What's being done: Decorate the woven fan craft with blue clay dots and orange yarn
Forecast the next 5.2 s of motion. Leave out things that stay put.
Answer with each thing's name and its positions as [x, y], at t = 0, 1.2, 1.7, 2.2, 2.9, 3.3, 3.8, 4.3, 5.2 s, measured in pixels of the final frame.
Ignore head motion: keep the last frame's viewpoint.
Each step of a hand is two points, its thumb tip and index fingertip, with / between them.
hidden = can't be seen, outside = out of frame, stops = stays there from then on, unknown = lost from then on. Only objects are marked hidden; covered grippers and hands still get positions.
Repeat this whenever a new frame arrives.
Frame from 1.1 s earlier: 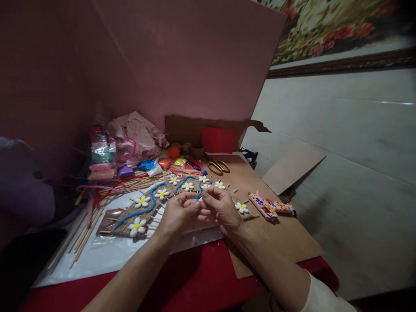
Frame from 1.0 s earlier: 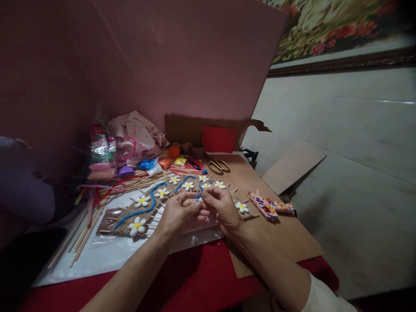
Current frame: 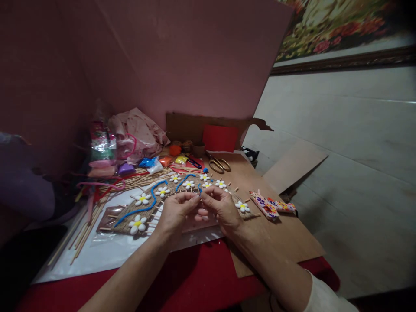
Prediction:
blue clay piece: [200, 195] [191, 192] [192, 191] [206, 189] [207, 185] [200, 190] hidden hidden hidden
left hand: [204, 196]/[200, 200] [195, 188]/[193, 195] [196, 190]/[194, 194] [185, 183]/[202, 190] [172, 181]/[192, 183] [184, 183]/[191, 188] [202, 196]/[203, 195] [189, 184]/[188, 193] [181, 177]/[178, 191]
right hand: [201, 193]/[202, 197] [213, 186]/[207, 184] [212, 185]/[207, 186] [208, 191]/[205, 189] [207, 191]/[206, 190] [207, 192]/[206, 191] [205, 200]/[199, 199] [230, 185]/[227, 181] [216, 174]/[214, 176]

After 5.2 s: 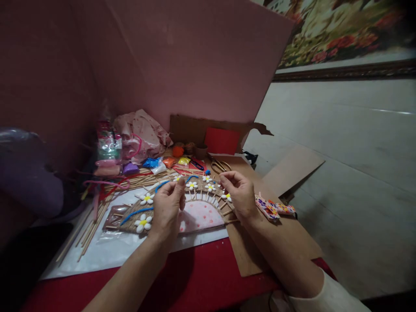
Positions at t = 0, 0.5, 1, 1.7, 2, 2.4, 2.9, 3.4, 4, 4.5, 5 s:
blue clay piece: hidden hidden hidden hidden [211, 207] [209, 203] [206, 198] hidden hidden [206, 198] [207, 196]
left hand: [189, 177]/[185, 191] [189, 184]/[184, 183] [187, 179]/[183, 191] [209, 192]/[200, 208] [221, 205]/[213, 206] [215, 199]/[212, 211] [207, 191]/[206, 203] [200, 184]/[194, 203] [213, 193]/[205, 210] [209, 191]/[202, 203] [209, 192]/[205, 201]
right hand: [221, 175]/[219, 178] [199, 192]/[196, 192] [242, 150]/[241, 153] [238, 181]/[231, 188] [235, 185]/[228, 192] [232, 185]/[227, 193] [230, 186]/[226, 194] [223, 203]/[220, 214] [208, 205]/[207, 199] [212, 201]/[207, 199] [213, 198]/[208, 198]

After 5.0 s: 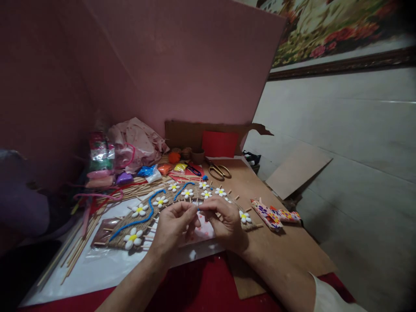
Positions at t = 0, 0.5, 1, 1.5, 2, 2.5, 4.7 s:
blue clay piece: [198, 208] [195, 201] [192, 201] [192, 202] [200, 208] [202, 211] [172, 218]
left hand: [200, 204]/[197, 213] [192, 198]/[192, 209] [189, 197]/[190, 206] [189, 196]/[189, 213] [198, 206]/[194, 203] [198, 203]/[199, 206] [149, 190]/[175, 180]
right hand: [205, 210]/[199, 210] [210, 206]/[204, 206] [212, 204]/[209, 209] [199, 234]/[206, 237] [200, 212]/[197, 202] [199, 215]/[196, 211] unknown

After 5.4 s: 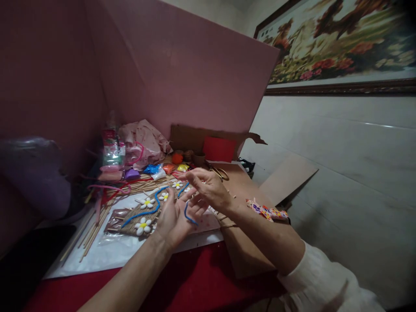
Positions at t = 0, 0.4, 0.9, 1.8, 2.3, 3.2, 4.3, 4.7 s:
blue clay piece: [187, 215] [194, 217] [202, 214] [196, 212] [200, 194] [200, 189] stops
left hand: [172, 185]/[198, 185] [180, 188]/[203, 189] [204, 199]/[209, 195] [207, 196]/[200, 185] [195, 194]/[192, 190] [194, 189]/[199, 187] unknown
right hand: [186, 173]/[178, 182] [192, 155]/[193, 163] [217, 135]/[209, 150] [200, 199]/[202, 202] [200, 182]/[203, 186] [202, 178]/[205, 179] stops

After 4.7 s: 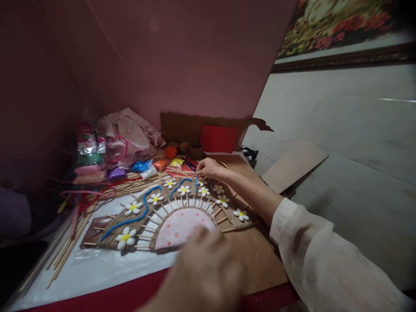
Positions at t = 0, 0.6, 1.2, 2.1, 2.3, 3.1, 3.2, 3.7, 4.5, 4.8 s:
left hand: [222, 247]/[229, 255] [186, 196]/[193, 193] [187, 200]/[195, 197] [189, 200]/[197, 196] [189, 199]/[196, 196] [188, 193]/[194, 191] [188, 192]/[193, 190] [190, 190]/[196, 188] [180, 186]/[184, 182] [181, 184]/[184, 181]

